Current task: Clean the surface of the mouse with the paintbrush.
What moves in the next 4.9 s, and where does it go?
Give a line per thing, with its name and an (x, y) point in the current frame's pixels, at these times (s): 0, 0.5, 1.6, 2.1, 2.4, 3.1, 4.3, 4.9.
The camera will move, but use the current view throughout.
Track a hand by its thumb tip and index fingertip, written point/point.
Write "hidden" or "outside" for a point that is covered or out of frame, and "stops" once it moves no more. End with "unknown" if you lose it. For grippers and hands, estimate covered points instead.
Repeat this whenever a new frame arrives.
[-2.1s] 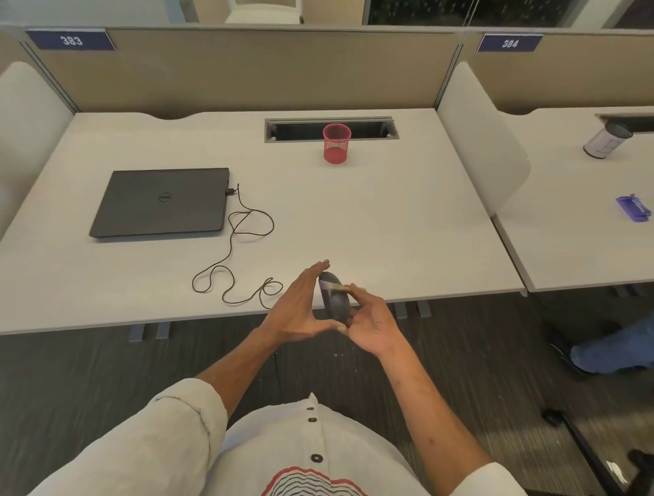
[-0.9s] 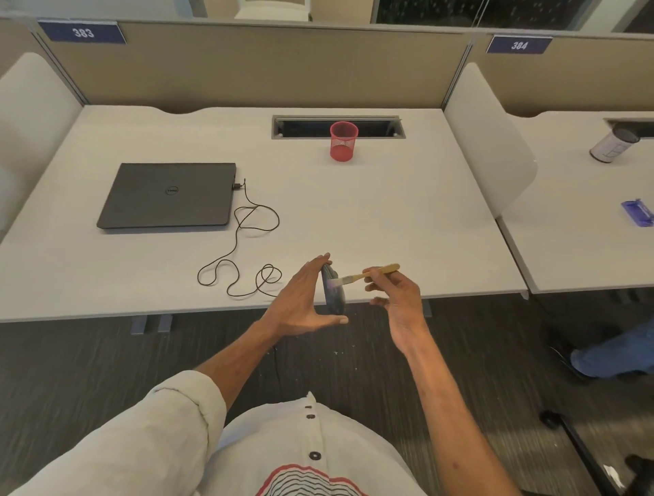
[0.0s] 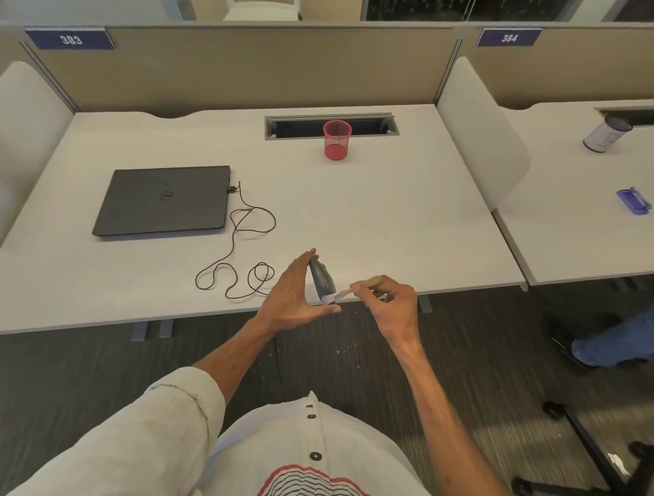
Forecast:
black wired computer mouse: (323, 280) (324, 285) (327, 293) (325, 292) (324, 291) (321, 288) stops
small wooden-handled paintbrush: (354, 289) (357, 279) (343, 279) (347, 280) (339, 288) (342, 292) (346, 298) (349, 286)
right hand: (357, 284)/(357, 286) (355, 279)/(356, 276) (337, 282)/(336, 278) (341, 280)/(339, 279) (332, 289)/(327, 287) (335, 292)/(335, 296) (342, 297)/(341, 299) (356, 280)/(352, 281)

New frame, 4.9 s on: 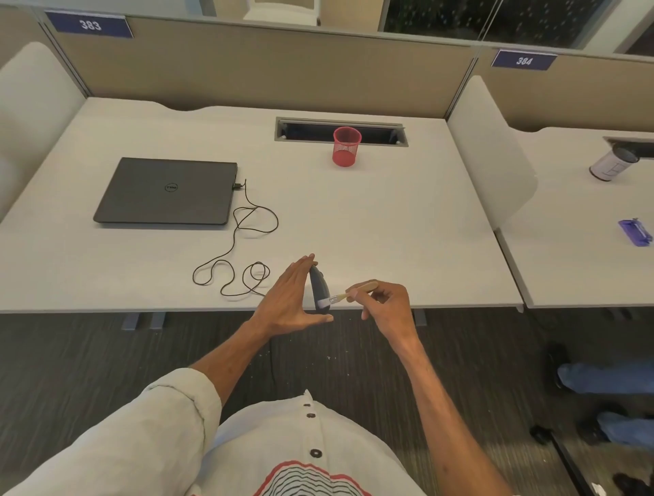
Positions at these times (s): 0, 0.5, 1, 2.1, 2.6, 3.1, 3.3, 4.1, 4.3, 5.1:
black wired computer mouse: (320, 289) (321, 288) (321, 285) (321, 294) (328, 301) (321, 303) (317, 302) (315, 297) stops
small wooden-handled paintbrush: (347, 295) (359, 286) (356, 299) (333, 286) (331, 292) (324, 295) (326, 293) (354, 284) (351, 281) (347, 284)
left hand: (335, 317)/(314, 258) (336, 314)/(314, 256) (336, 311)/(313, 254) (335, 323)/(318, 258) (339, 328)/(324, 265) (333, 331)/(322, 273) (330, 330)/(319, 272) (329, 330)/(312, 271) (329, 328)/(313, 268) (327, 324)/(313, 268)
right hand: (355, 288)/(351, 290) (360, 282)/(360, 283) (357, 297)/(356, 297) (331, 288)/(330, 287) (334, 291)/(329, 291) (332, 288)/(329, 292) (334, 288)/(329, 291) (363, 279)/(361, 282) (360, 278)/(357, 280) (356, 280)/(353, 282)

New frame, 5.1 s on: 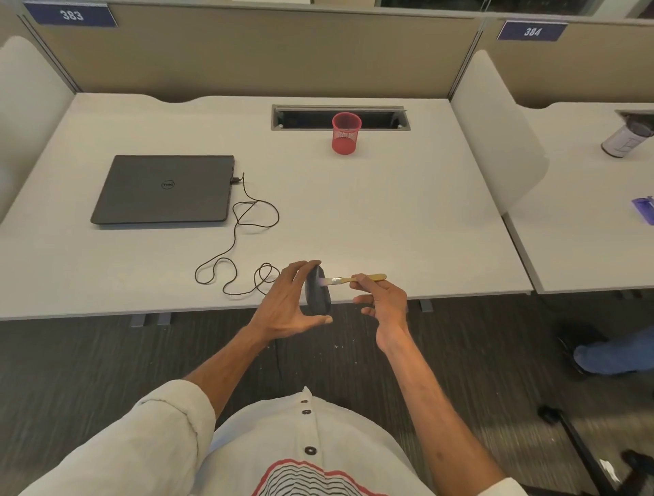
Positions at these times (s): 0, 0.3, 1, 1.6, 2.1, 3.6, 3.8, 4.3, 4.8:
small wooden-handled paintbrush: (352, 279) (350, 277) (342, 286) (347, 289) (345, 293) (339, 277) (337, 288) stops
right hand: (361, 275)/(358, 276) (359, 272)/(357, 273) (348, 279)/(345, 281) (354, 284)/(351, 290) (352, 288)/(348, 293) (341, 272)/(341, 277) (339, 281)/(338, 290) (339, 285)/(340, 295) (343, 283)/(343, 292)

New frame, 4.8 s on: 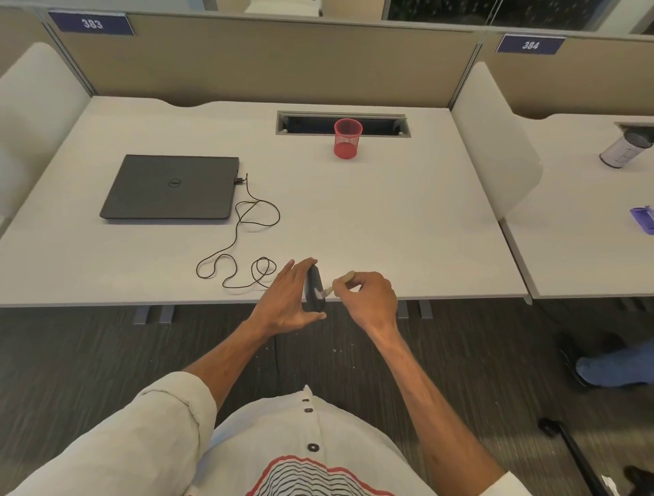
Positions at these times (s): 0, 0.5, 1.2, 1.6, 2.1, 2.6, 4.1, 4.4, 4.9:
black wired computer mouse: (314, 288) (317, 289) (318, 286) (320, 288) (317, 288) (318, 294) (310, 304) stops
small wooden-handled paintbrush: (336, 284) (340, 287) (345, 288) (350, 281) (352, 273) (353, 277) (355, 297) (342, 289) (343, 295)
left hand: (329, 317)/(311, 260) (332, 317)/(315, 261) (336, 313)/(316, 259) (336, 314)/(320, 259) (329, 320)/(315, 263) (327, 326)/(319, 267) (319, 336)/(312, 274) stops
right hand: (338, 278)/(338, 287) (340, 281)/(342, 291) (346, 279)/(349, 291) (360, 276)/(355, 282) (362, 269)/(358, 274) (363, 274)/(358, 280) (362, 296)/(356, 302) (349, 288)/(345, 293) (351, 294)/(347, 298)

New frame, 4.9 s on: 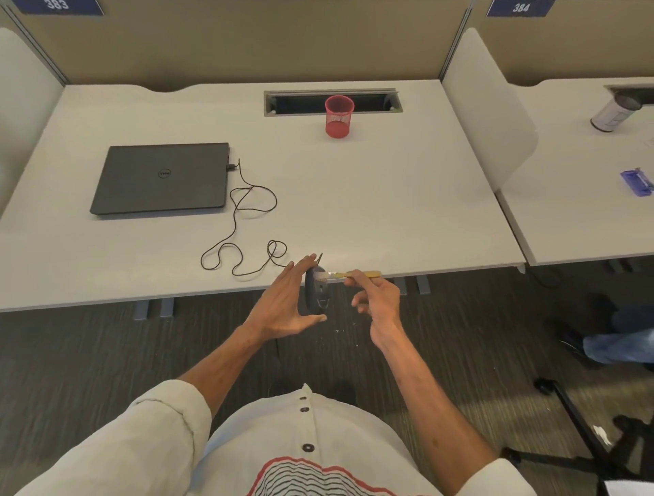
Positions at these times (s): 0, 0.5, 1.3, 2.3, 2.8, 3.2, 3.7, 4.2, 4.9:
black wired computer mouse: (317, 290) (315, 288) (315, 286) (307, 279) (306, 276) (307, 274) (308, 273) (307, 270) (307, 265)
left hand: (329, 318)/(314, 256) (326, 317)/(311, 255) (326, 315)/(311, 254) (321, 306)/(299, 248) (320, 303)/(298, 246) (323, 301)/(300, 244) (323, 298)/(300, 243) (322, 295)/(298, 239) (323, 291)/(299, 235)

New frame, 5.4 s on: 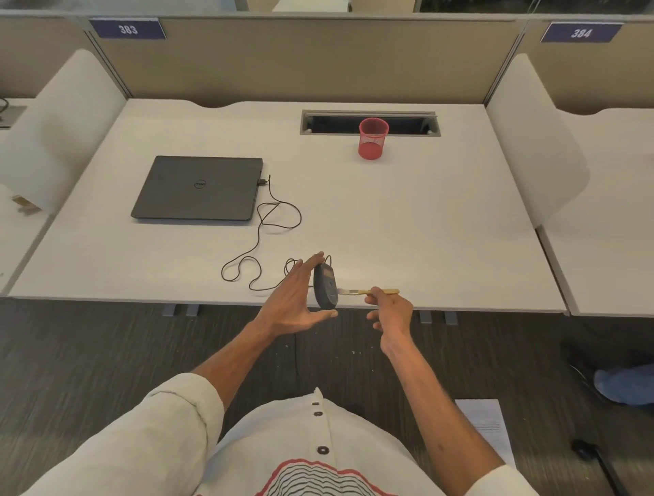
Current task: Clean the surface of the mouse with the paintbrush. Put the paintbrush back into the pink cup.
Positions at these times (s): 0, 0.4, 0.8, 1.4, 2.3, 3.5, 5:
black wired computer mouse: (325, 286) (329, 278) (336, 257) (328, 216) (331, 206) stops
small wooden-handled paintbrush: (368, 292) (379, 288) (371, 259) (348, 216) (348, 199) (360, 172) (373, 126)
left hand: (339, 314)/(321, 255) (348, 304)/(331, 247) (351, 280)/(335, 222) (336, 233)/(324, 186) (334, 214)/(326, 185) (331, 171)/(331, 160) (352, 147)/(346, 135)
right hand: (375, 289)/(372, 294) (385, 281)/(374, 283) (365, 247)/(354, 252) (328, 207)/(337, 218) (337, 190)/(343, 202) (358, 175)/(362, 178) (373, 129)/(380, 125)

